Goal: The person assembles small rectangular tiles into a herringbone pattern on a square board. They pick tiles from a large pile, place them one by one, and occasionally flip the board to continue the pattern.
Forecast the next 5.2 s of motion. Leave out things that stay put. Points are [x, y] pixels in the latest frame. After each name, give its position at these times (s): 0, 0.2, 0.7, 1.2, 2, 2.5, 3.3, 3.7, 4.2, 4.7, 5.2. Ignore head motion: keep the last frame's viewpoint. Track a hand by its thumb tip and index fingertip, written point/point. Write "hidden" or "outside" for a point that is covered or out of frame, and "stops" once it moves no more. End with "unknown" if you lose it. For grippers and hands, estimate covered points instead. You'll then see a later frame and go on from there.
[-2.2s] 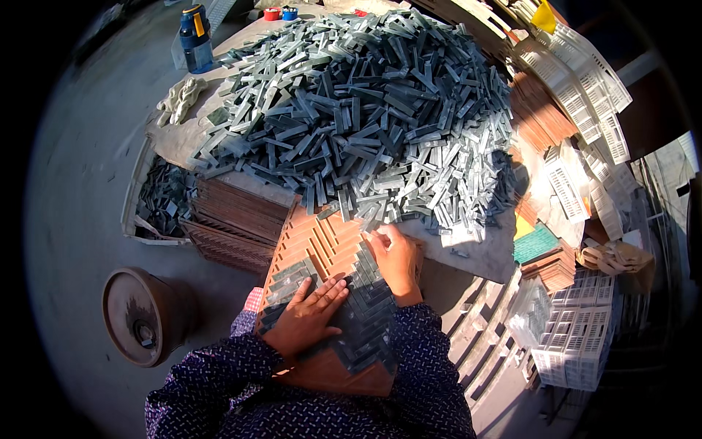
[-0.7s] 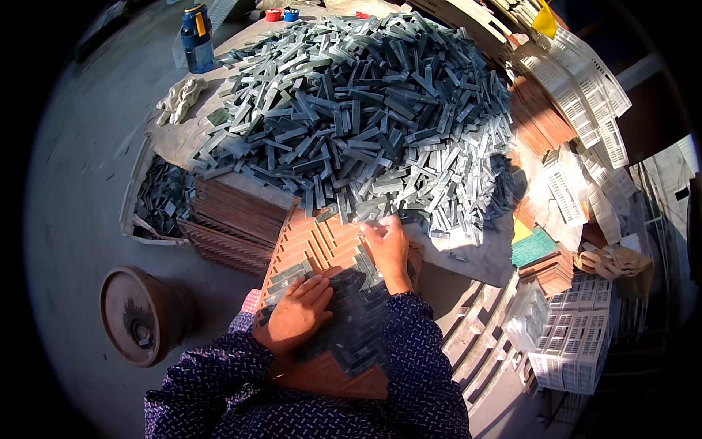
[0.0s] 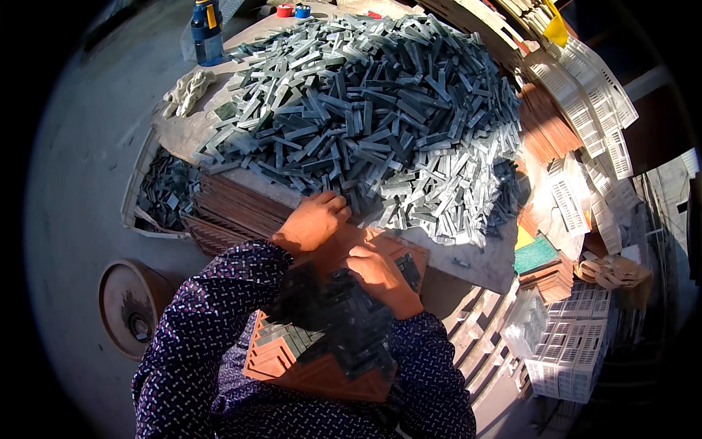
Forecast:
small gray rectangular tile: hidden [328, 246] [312, 259] [326, 271] hidden hidden hidden hidden hidden hidden hidden
small gray rectangular tile: hidden hidden hidden hidden hidden hidden hidden hidden [372, 221] [368, 224] [328, 262]
left hand: [332, 227]/[342, 214] [314, 255]/[319, 237] [301, 272]/[301, 258] [313, 276]/[322, 260] [304, 287]/[310, 274] [321, 309]/[338, 281] [325, 318]/[330, 275] [322, 309]/[327, 274] [310, 286]/[316, 264] [338, 222]/[339, 214] [287, 251]/[287, 234]
right hand: [351, 270]/[348, 266] [350, 271]/[348, 264] [331, 276]/[337, 265] [334, 277]/[336, 264] [324, 268]/[328, 259] [364, 269]/[366, 261] [364, 226]/[372, 221] [365, 214]/[387, 207] [374, 219]/[396, 213] [367, 233]/[379, 223] [329, 257]/[333, 248]

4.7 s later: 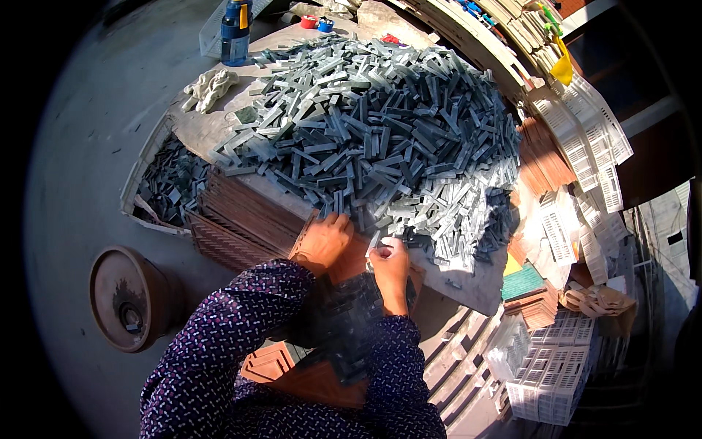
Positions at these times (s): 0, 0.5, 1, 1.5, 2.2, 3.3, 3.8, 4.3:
small gray rectangular tile: [374, 241] [334, 273] [328, 276] hidden hidden hidden hidden hidden
small gray rectangular tile: hidden [305, 248] [304, 269] hidden hidden hidden hidden hidden
small gray rectangular tile: hidden hidden hidden hidden hidden [357, 245] [334, 240] hidden
left hand: [347, 237]/[348, 229] [297, 259]/[299, 242] [293, 280]/[296, 264] [300, 277]/[303, 265] [311, 270]/[311, 256] [326, 324]/[337, 287] [325, 322]/[333, 290] [288, 275]/[294, 256]
right hand: [372, 250]/[383, 242] [335, 269]/[340, 261] [333, 270]/[340, 267] [332, 269]/[340, 265] [336, 260]/[339, 258] [345, 244]/[349, 243] [340, 247]/[347, 241] [322, 261]/[321, 249]

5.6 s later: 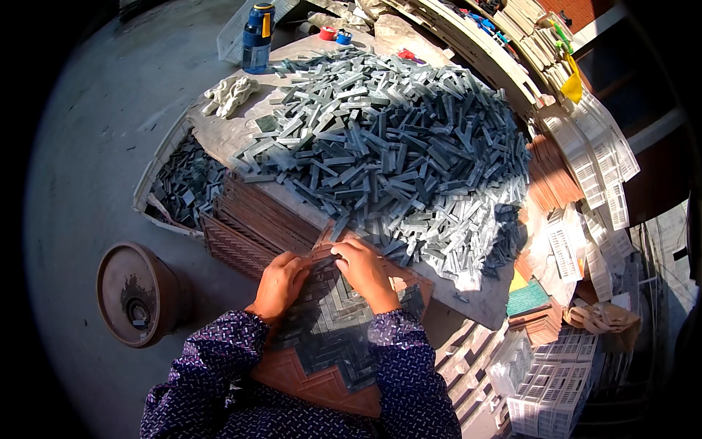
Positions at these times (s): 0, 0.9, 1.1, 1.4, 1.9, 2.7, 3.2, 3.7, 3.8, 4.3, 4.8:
small gray rectangular tile: hidden hidden [358, 232] [353, 256] [351, 265] hidden hidden hidden hidden hidden hidden
small gray rectangular tile: hidden hidden hidden hidden hidden hidden [363, 234] [326, 258] [327, 258] hidden hidden
left hand: [307, 274]/[310, 262] [312, 266]/[321, 255] [306, 270]/[313, 260] [298, 276]/[304, 268] [292, 280]/[298, 273] [287, 282]/[293, 275] [280, 283]/[285, 277] [314, 268]/[315, 254] [316, 267]/[317, 253] [320, 259]/[320, 249] [323, 256]/[330, 243]
right hand: [336, 261]/[336, 250] [330, 232]/[351, 225] [350, 241]/[358, 235] [355, 266]/[361, 259] [353, 274]/[357, 271] [359, 254]/[363, 252] [366, 239]/[370, 235] [339, 261]/[340, 254] [340, 260]/[341, 249] [368, 248]/[369, 242] [350, 233]/[362, 226]

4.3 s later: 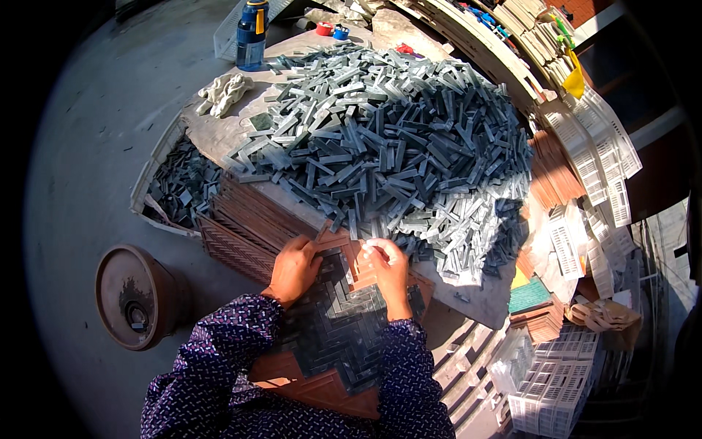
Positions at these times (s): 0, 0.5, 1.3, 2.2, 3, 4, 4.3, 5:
small gray rectangular tile: hidden [353, 222] [364, 282] hidden hidden hidden hidden hidden
left hand: [318, 259]/[317, 249] [321, 256]/[328, 243] [279, 283]/[282, 278] [342, 304]/[351, 285] [314, 320]/[316, 291] [293, 304]/[297, 285] [311, 304]/[317, 288] [351, 287]/[363, 262]
right hand: [367, 248]/[368, 241] [348, 232]/[361, 224] [373, 284]/[371, 275] [372, 279]/[368, 274] [379, 268]/[375, 262] [373, 264]/[374, 260] [374, 269]/[375, 265] [410, 318]/[412, 312]

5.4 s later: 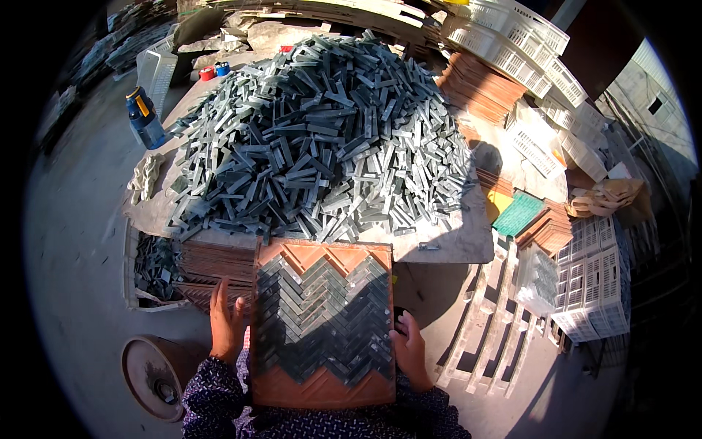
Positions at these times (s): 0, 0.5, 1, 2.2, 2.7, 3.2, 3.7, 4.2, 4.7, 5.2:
left hand: [246, 300]/[231, 278] [260, 329]/[254, 315] [298, 302]/[285, 266] [308, 325]/[299, 290] [297, 350]/[292, 311] [287, 378]/[281, 340] [278, 392]/[271, 355] [271, 401]/[265, 368] [293, 362]/[285, 322] [300, 399]/[296, 370]
right hand: [390, 331]/[401, 313] [383, 344]/[393, 326] [357, 292]/[375, 262] [390, 207]/[407, 191] [326, 360]/[327, 322] [357, 388]/[349, 369] [384, 357]/[386, 343] [382, 368]/[383, 341] [361, 346]/[366, 319] [298, 330]/[296, 283]

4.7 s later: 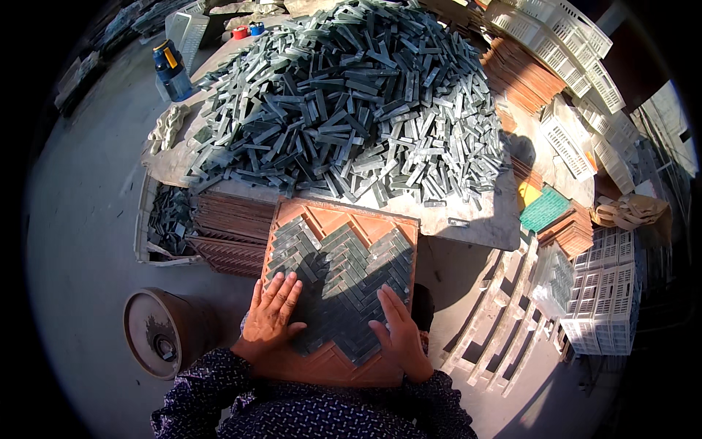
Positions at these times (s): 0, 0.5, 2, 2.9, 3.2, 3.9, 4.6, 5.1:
empty orange mold board with smooth back: [225, 256] [225, 256] [225, 256] [225, 256] [224, 262] [243, 273] [213, 284] [149, 308]
left hand: [300, 329]/[298, 286] [302, 369]/[303, 338] [288, 356]/[276, 318] [257, 269]/[253, 244] [252, 273]/[252, 253] [245, 269]/[231, 273] [205, 281]/[212, 276] [135, 361]/[140, 345]
right hand: [375, 320]/[384, 292] [310, 295]/[314, 246] [328, 278]/[317, 265] [397, 313]/[394, 301] [396, 312]/[393, 302] [379, 315]/[377, 306] [398, 311]/[395, 304] [369, 312]/[363, 303]

